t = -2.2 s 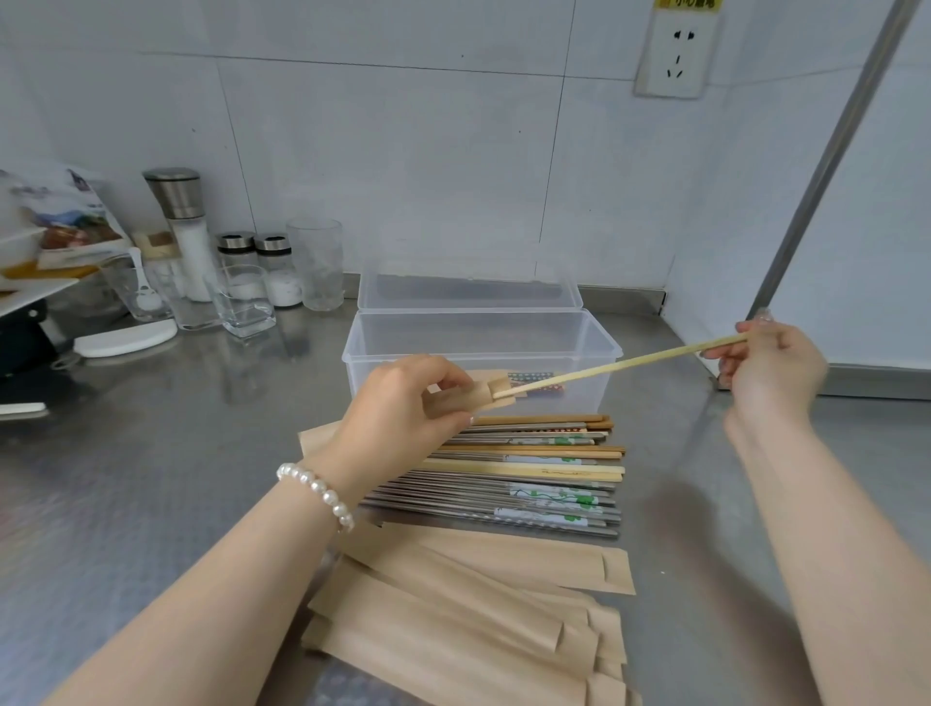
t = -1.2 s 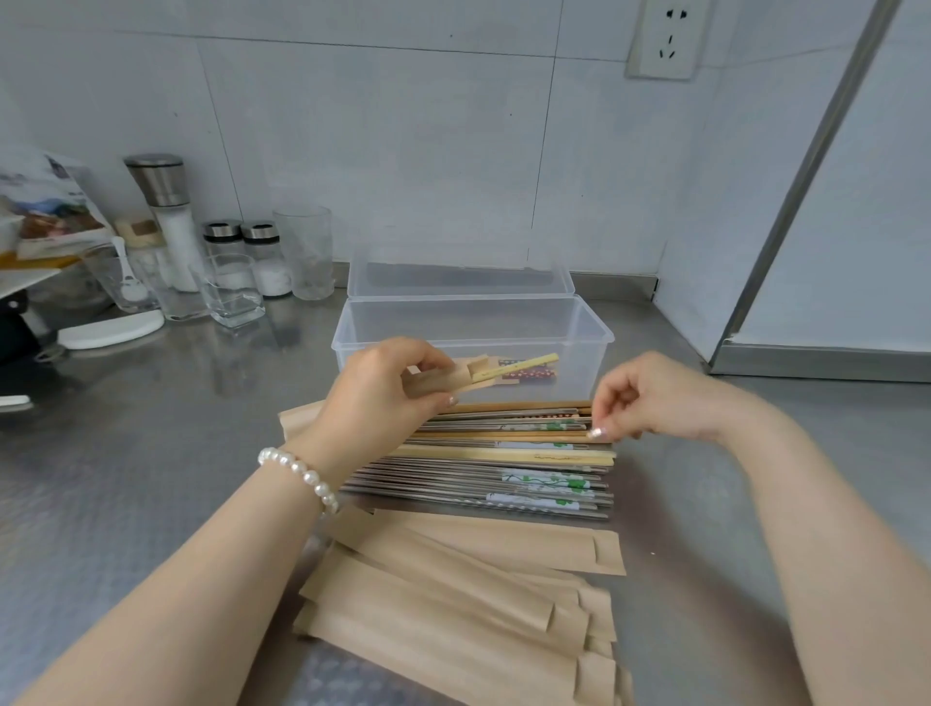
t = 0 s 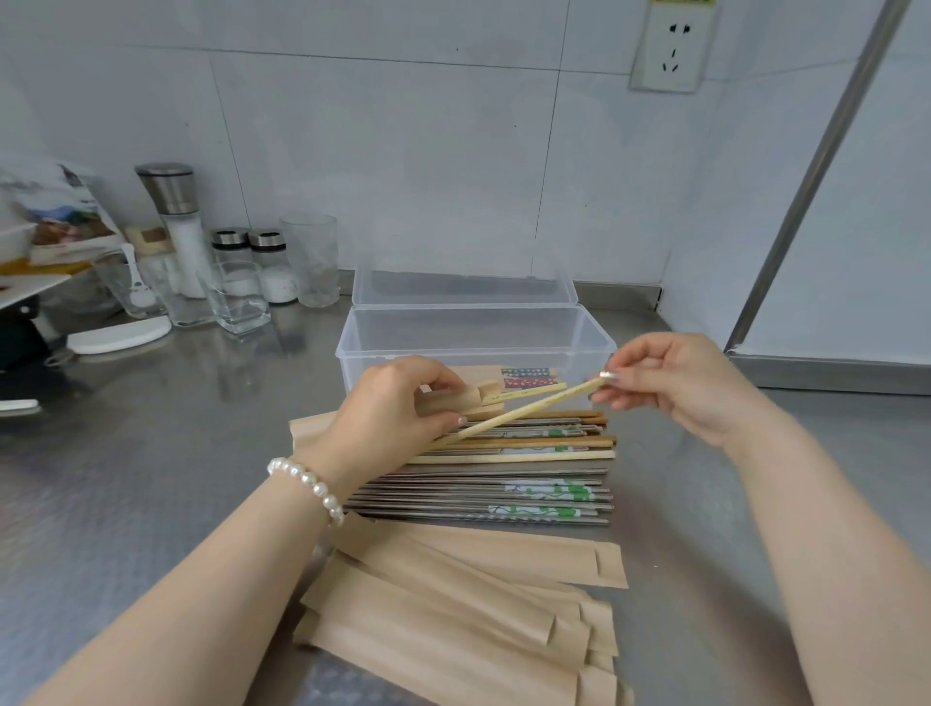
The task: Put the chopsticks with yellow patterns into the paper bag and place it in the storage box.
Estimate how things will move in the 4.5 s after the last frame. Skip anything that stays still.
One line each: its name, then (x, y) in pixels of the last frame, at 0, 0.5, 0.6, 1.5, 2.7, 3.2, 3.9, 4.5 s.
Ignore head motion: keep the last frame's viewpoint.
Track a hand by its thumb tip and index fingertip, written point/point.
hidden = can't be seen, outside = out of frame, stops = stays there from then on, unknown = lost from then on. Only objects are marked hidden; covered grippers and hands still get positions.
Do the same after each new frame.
brown paper chopstick sleeve: (400, 413) (397, 411) (398, 412) (406, 414) (419, 365) (433, 374) (436, 392) (438, 392)
yellow-patterned bamboo chopstick: (519, 393) (521, 390) (520, 390) (532, 403) (527, 340) (548, 358) (550, 400) (550, 401)
yellow-patterned bamboo chopstick: (502, 419) (609, 352) (609, 357) (530, 393) (525, 333) (548, 353) (550, 395) (550, 398)
left hand: (461, 415)/(464, 385) (462, 415)/(464, 383) (461, 413)/(463, 383) (470, 418)/(474, 386) (314, 306)/(333, 291) (321, 307)/(336, 293) (376, 319)/(383, 309) (408, 332)/(418, 340)
right hand: (607, 380)/(609, 374) (737, 314)/(739, 310) (736, 313)/(739, 310) (572, 391)/(567, 382) (565, 327)/(565, 318) (567, 320)/(563, 336) (561, 327)/(554, 332) (492, 326)/(519, 372)

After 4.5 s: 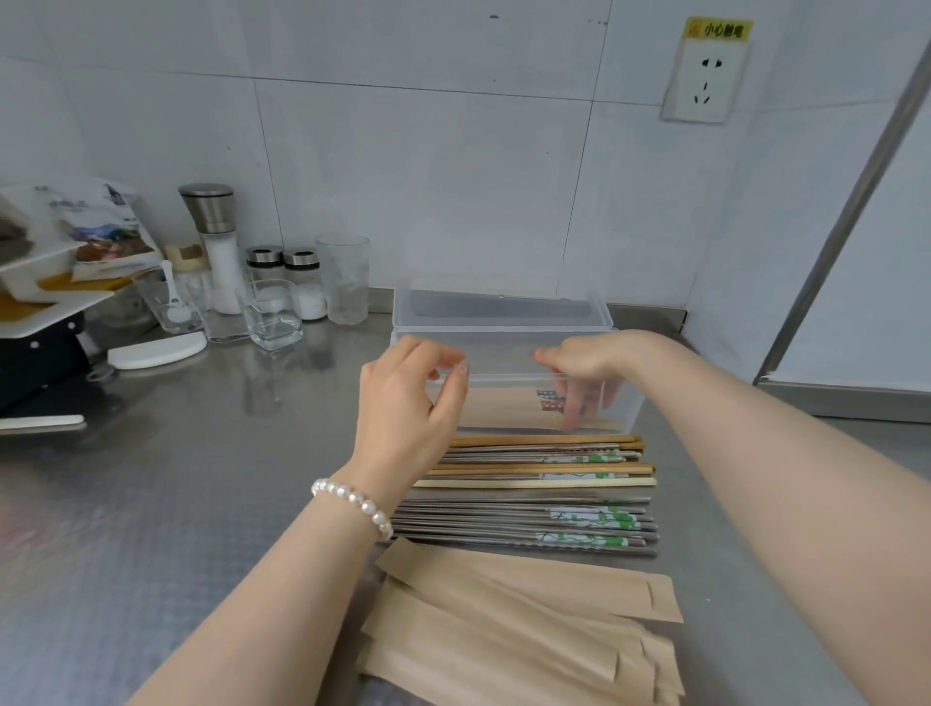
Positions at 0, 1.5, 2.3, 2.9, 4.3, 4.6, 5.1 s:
brown paper chopstick sleeve: (487, 418) (538, 430) stops
brown paper chopstick sleeve: (499, 609) (504, 577) (471, 454) (435, 444) (442, 446) stops
yellow-patterned bamboo chopstick: (528, 482) hidden hidden (524, 478) (636, 386) (640, 387) (584, 400)
left hand: (460, 359)/(467, 366) (562, 585)/(552, 562) (551, 472)/(554, 438) (514, 446)/(512, 412) (520, 451)/(517, 414) (521, 450)/(514, 414) (527, 454)/(523, 413)
right hand: (530, 349)/(557, 396) (577, 484)/(588, 488) (571, 462)/(571, 467) (633, 487)/(631, 480) (755, 338)/(734, 352) (790, 340)/(766, 359) (674, 366)/(663, 380)

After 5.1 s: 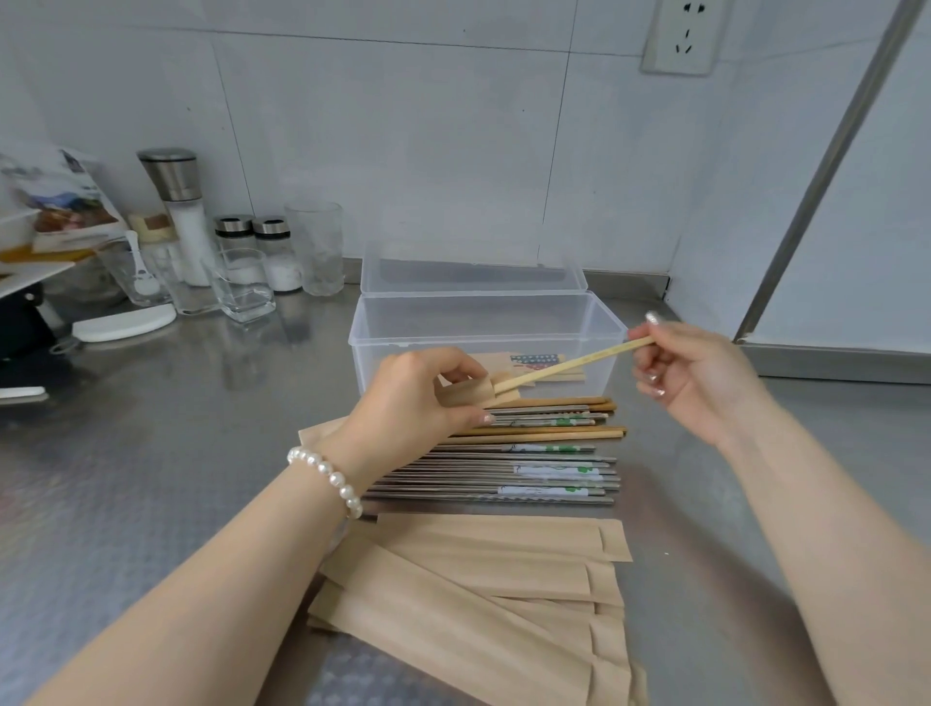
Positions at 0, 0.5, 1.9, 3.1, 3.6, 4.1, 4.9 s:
brown paper chopstick sleeve: (409, 415) (416, 416) (388, 406) (396, 416) stops
yellow-patterned bamboo chopstick: (560, 367) (539, 392) (513, 367) (522, 387) (528, 400) (527, 397) (529, 392)
yellow-patterned bamboo chopstick: hidden hidden (515, 425) (515, 425) (516, 428) (515, 428) (522, 385)
left hand: (491, 415)/(487, 375) (496, 421)/(494, 381) (469, 398)/(463, 362) (479, 412)/(475, 377) (482, 423)/(480, 389) stops
right hand: (643, 325)/(629, 338) (580, 369)/(558, 380) (620, 413)/(577, 416) (601, 430)/(601, 425) (601, 430)/(603, 429) (598, 434)/(602, 430) (602, 373)/(592, 361)

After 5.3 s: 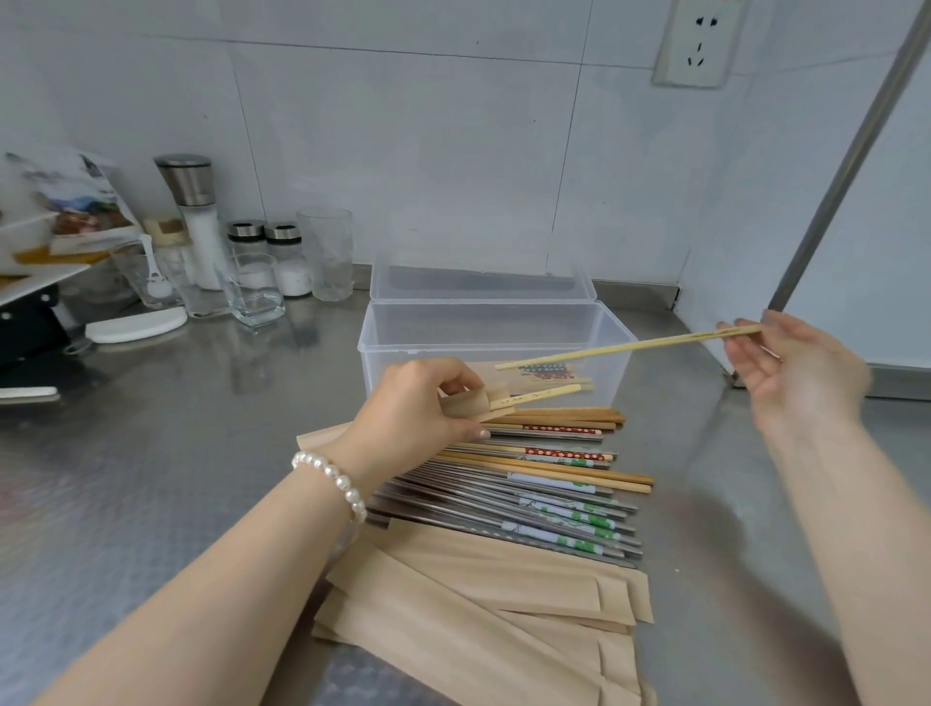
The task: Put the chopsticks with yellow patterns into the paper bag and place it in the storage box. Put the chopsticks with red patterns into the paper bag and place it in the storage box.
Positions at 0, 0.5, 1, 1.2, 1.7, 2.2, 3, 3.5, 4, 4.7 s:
brown paper chopstick sleeve: (407, 422) (406, 424) (414, 423) (413, 424) (417, 421) (499, 330) (465, 382) stops
yellow-patterned bamboo chopstick: (532, 396) (534, 394) (541, 402) (542, 411) (546, 401) (617, 329) (567, 363) (568, 397) stops
yellow-patterned bamboo chopstick: (628, 346) (623, 358) (550, 390) (542, 400) (546, 392) (616, 323) (567, 359) (568, 388) stops
brown paper chopstick sleeve: hidden hidden hidden hidden hidden hidden hidden (506, 575) (506, 575) (485, 488)
stack of brown paper sleeves: (484, 619) (484, 619) (484, 619) (484, 619) (484, 619) (484, 619) (484, 619) (484, 619) (484, 619) (484, 538)
left hand: (491, 433)/(484, 388) (492, 433)/(483, 393) (498, 432)/(492, 393) (498, 435)/(494, 395) (514, 431)/(503, 381) (354, 297)/(376, 300) (372, 301)/(378, 333) (441, 337)/(440, 333) (528, 621)/(509, 543) (488, 566)/(491, 484)
right hand: (762, 329)/(766, 316) (754, 324)/(755, 311) (612, 380)/(602, 369) (591, 400)/(580, 388) (589, 389)/(580, 375) (657, 322)/(653, 315) (598, 329)/(609, 337) (620, 292)/(603, 312) (556, 381)/(556, 386) (600, 433)/(599, 431)

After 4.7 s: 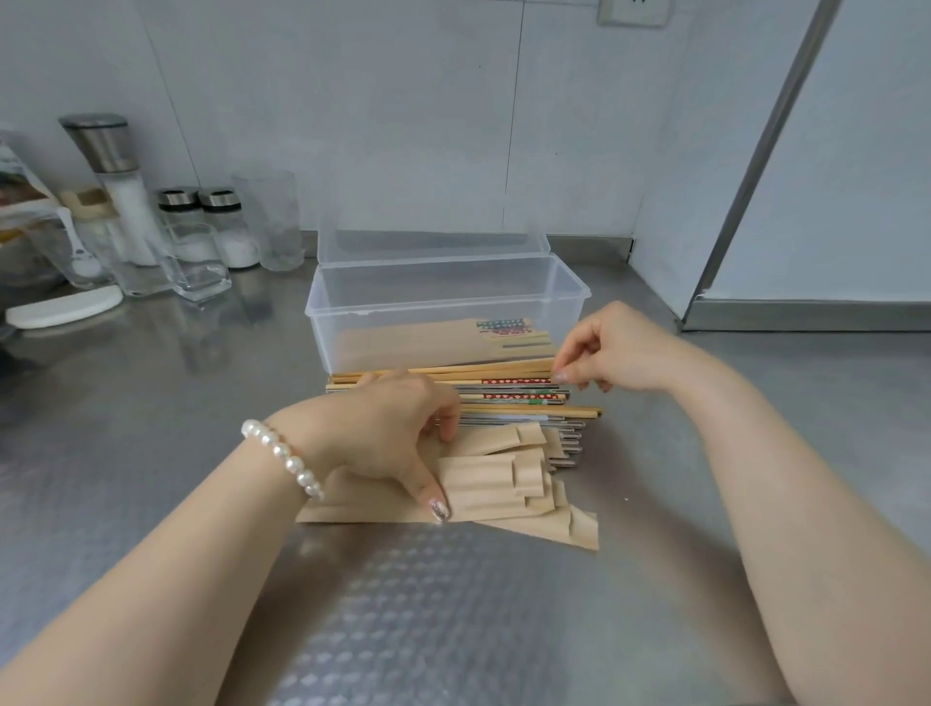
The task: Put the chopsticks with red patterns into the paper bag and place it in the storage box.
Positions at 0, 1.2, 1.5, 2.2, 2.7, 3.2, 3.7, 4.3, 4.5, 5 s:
brown paper chopstick sleeve: (444, 441) (416, 393) (397, 386) (394, 387) (398, 392) (390, 379) (376, 375) (378, 366) (384, 369) (372, 367)
red-patterned bamboo chopstick: (473, 397) hidden hidden (517, 398) (516, 399) (486, 329) (581, 301) (518, 325) (505, 343) (490, 340)
stack of brown paper sleeves: (444, 488) (445, 469) (445, 469) (445, 469) (445, 496) (438, 509) stops
left hand: (450, 514)/(450, 437) (446, 371)/(456, 379) (484, 398)/(476, 344) (469, 403)/(470, 363) (466, 402)/(470, 366) (461, 385)/(457, 347) (452, 371)/(444, 337) (450, 362)/(445, 331) (453, 364)/(452, 332) (447, 364)/(443, 330)
right hand: (555, 381)/(554, 379) (496, 362)/(487, 340) (495, 372)/(499, 357) (564, 406)/(559, 396) (547, 401)/(546, 398) (583, 289)/(579, 282) (694, 247)/(695, 249) (581, 300)/(577, 295) (552, 336)/(551, 328) (538, 340)/(540, 348)

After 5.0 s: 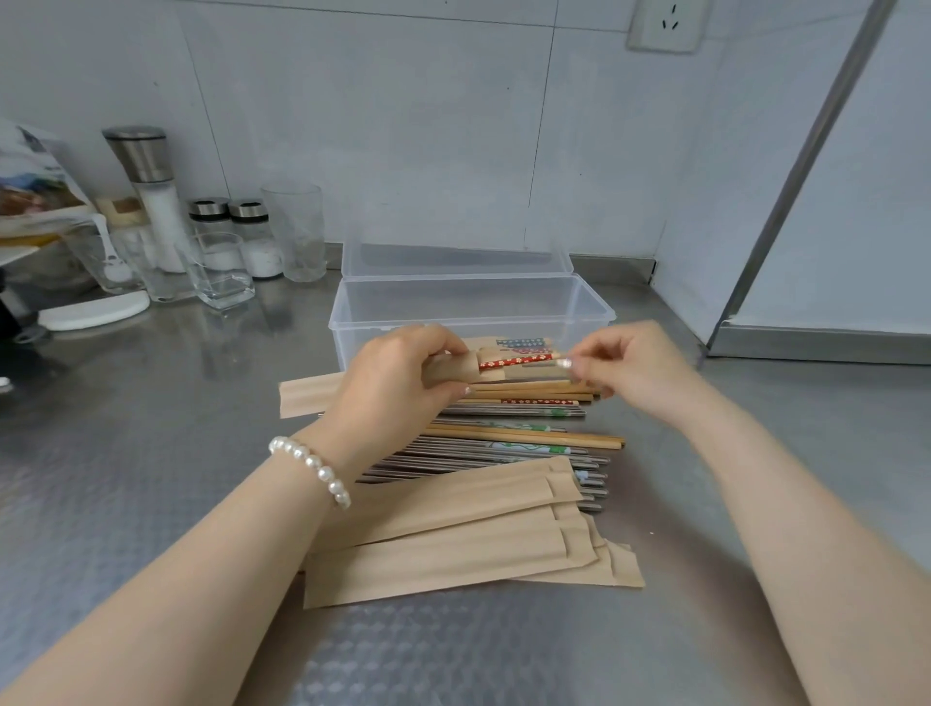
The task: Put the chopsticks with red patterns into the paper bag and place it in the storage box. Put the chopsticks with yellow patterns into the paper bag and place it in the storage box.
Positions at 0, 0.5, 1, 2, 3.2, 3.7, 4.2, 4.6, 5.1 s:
brown paper chopstick sleeve: (393, 384) (395, 389) (396, 391) (395, 395) (418, 348) (472, 300) (436, 353) (440, 361) (440, 361)
red-patterned bamboo chopstick: (512, 361) (512, 372) (512, 376) (512, 374) (533, 338) (577, 292) (528, 328) (530, 364) (530, 364)
red-patterned bamboo chopstick: (498, 402) (503, 403) (505, 363) (599, 326) (532, 330) (576, 284) (527, 323) (530, 360) (530, 360)
left hand: (468, 384)/(465, 349) (469, 391)/(466, 357) (472, 395)/(469, 361) (474, 395)/(469, 360) (428, 299)/(422, 289) (338, 293)/(361, 304) (343, 294)/(353, 305) (365, 284)/(354, 255) (516, 559)/(519, 471)
right hand: (560, 363)/(563, 371) (559, 398)/(558, 402) (576, 361)/(576, 360) (712, 279)/(717, 275) (571, 323)/(565, 322) (610, 268)/(613, 269) (548, 286)/(578, 303) (569, 262)/(590, 301) (552, 355)/(557, 367)

